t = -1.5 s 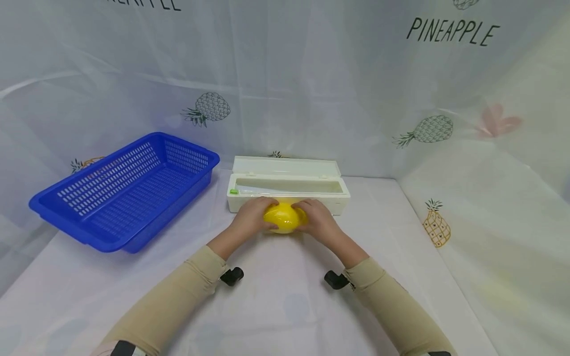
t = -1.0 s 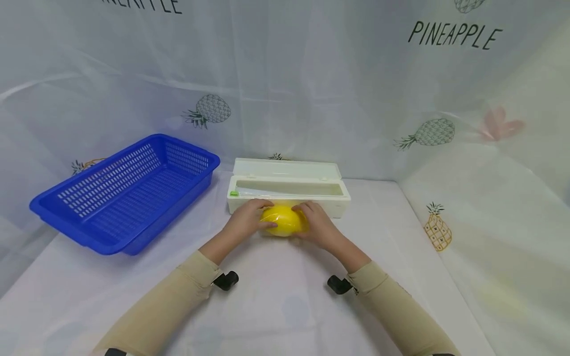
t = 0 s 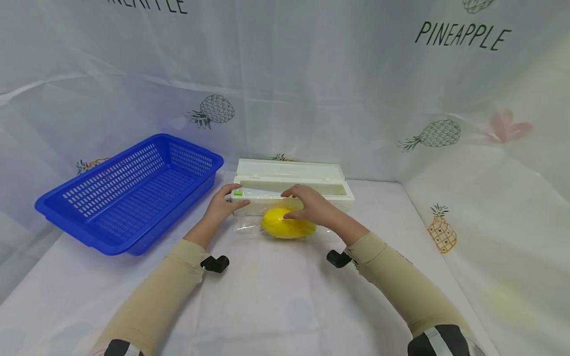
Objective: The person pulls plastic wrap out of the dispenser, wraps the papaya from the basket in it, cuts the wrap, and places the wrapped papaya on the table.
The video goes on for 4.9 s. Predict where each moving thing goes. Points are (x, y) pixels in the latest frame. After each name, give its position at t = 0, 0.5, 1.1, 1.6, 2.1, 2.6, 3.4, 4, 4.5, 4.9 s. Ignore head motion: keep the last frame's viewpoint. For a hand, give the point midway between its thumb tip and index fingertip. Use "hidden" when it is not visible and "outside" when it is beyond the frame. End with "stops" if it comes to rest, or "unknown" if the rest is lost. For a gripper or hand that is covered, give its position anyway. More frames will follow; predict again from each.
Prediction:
right hand: (283, 209) (246, 195) (234, 194) (233, 194) (236, 198) (241, 194) (248, 197) (239, 195) stops

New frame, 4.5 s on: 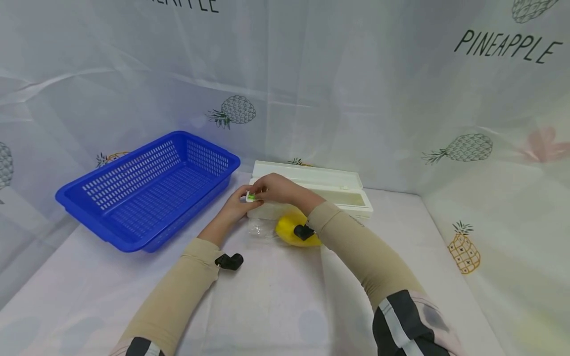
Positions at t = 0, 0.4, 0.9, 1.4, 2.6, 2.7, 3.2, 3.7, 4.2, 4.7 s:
green sliding cutter: (252, 196) (252, 196) (272, 196) (300, 199) (342, 203) (344, 202) (358, 204) (367, 204) stops
right hand: (252, 197) (252, 201) (272, 202) (300, 203) (345, 208) (347, 209) (363, 211) (370, 211) (363, 203) (324, 207)

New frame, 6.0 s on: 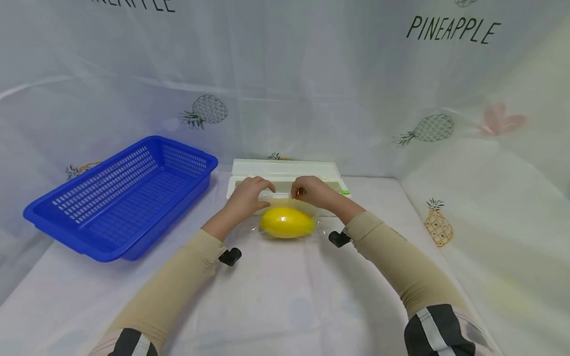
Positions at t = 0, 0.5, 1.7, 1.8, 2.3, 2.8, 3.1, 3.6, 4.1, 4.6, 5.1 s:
clear plastic wrap sheet: (287, 221) (287, 221) (287, 224) (286, 224) (286, 226) (285, 227) (285, 226) (285, 227) (286, 228) (285, 230) (281, 242)
left hand: (273, 200) (271, 201) (276, 210) (277, 216) (277, 226) (281, 225) (279, 225) (280, 221) (280, 230) (279, 235) (283, 229)
right hand: (296, 199) (296, 201) (289, 215) (289, 215) (288, 219) (291, 226) (290, 224) (290, 223) (288, 225) (291, 230) (297, 235)

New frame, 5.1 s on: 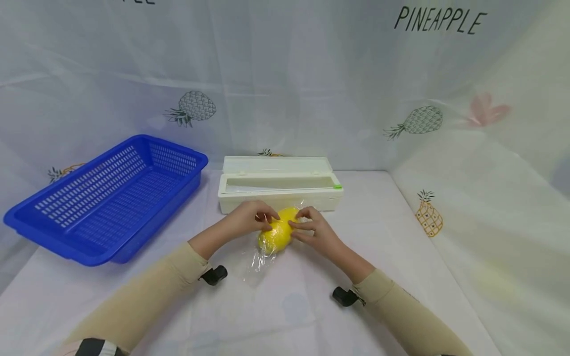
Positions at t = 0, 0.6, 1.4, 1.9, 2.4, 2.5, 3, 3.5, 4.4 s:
left hand: (276, 226) (279, 229) (278, 234) (277, 233) (274, 232) (274, 232) (275, 230) (276, 235) (272, 270)
right hand: (290, 232) (285, 232) (298, 248) (302, 265) (296, 264) (296, 265) (301, 267) (290, 273) (287, 290)

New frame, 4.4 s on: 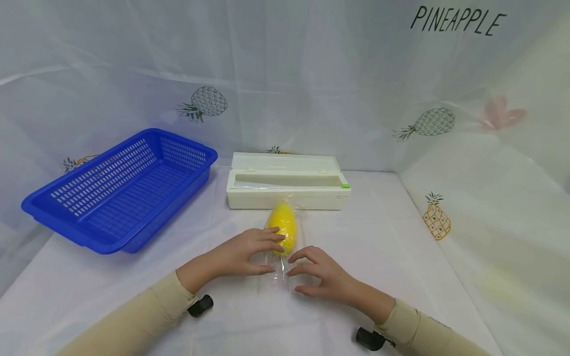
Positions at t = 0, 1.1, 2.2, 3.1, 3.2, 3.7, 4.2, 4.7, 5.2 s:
clear plastic wrap sheet: (282, 239) (282, 237) (284, 233) (284, 230) stops
left hand: (279, 266) (269, 279) (272, 266) (279, 233) (280, 230) (280, 224) (281, 235) (285, 223) (281, 219)
right hand: (294, 287) (290, 278) (287, 270) (291, 238) (291, 235) (292, 225) (294, 232) (297, 226) (297, 225)

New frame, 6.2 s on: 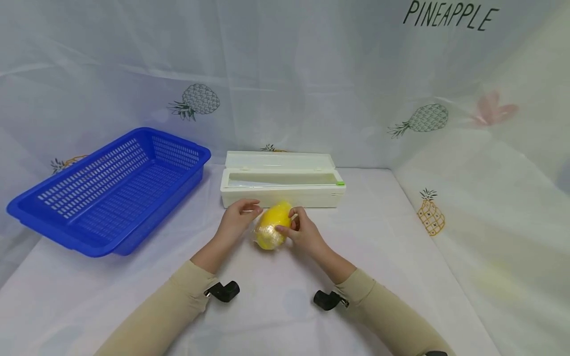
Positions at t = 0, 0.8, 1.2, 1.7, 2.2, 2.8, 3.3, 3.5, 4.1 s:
yellow papaya: (274, 225) (271, 225) (275, 227) (276, 231) (276, 238) (280, 225) stops
clear plastic wrap sheet: (273, 227) (271, 227) (275, 228) (281, 233) (280, 245) (280, 233) stops
left hand: (261, 210) (265, 230) (270, 232) (267, 226) (265, 223) (284, 211) stops
right hand: (283, 225) (277, 229) (287, 235) (307, 215) (281, 228) (290, 220) (281, 252) (273, 265) (289, 274)

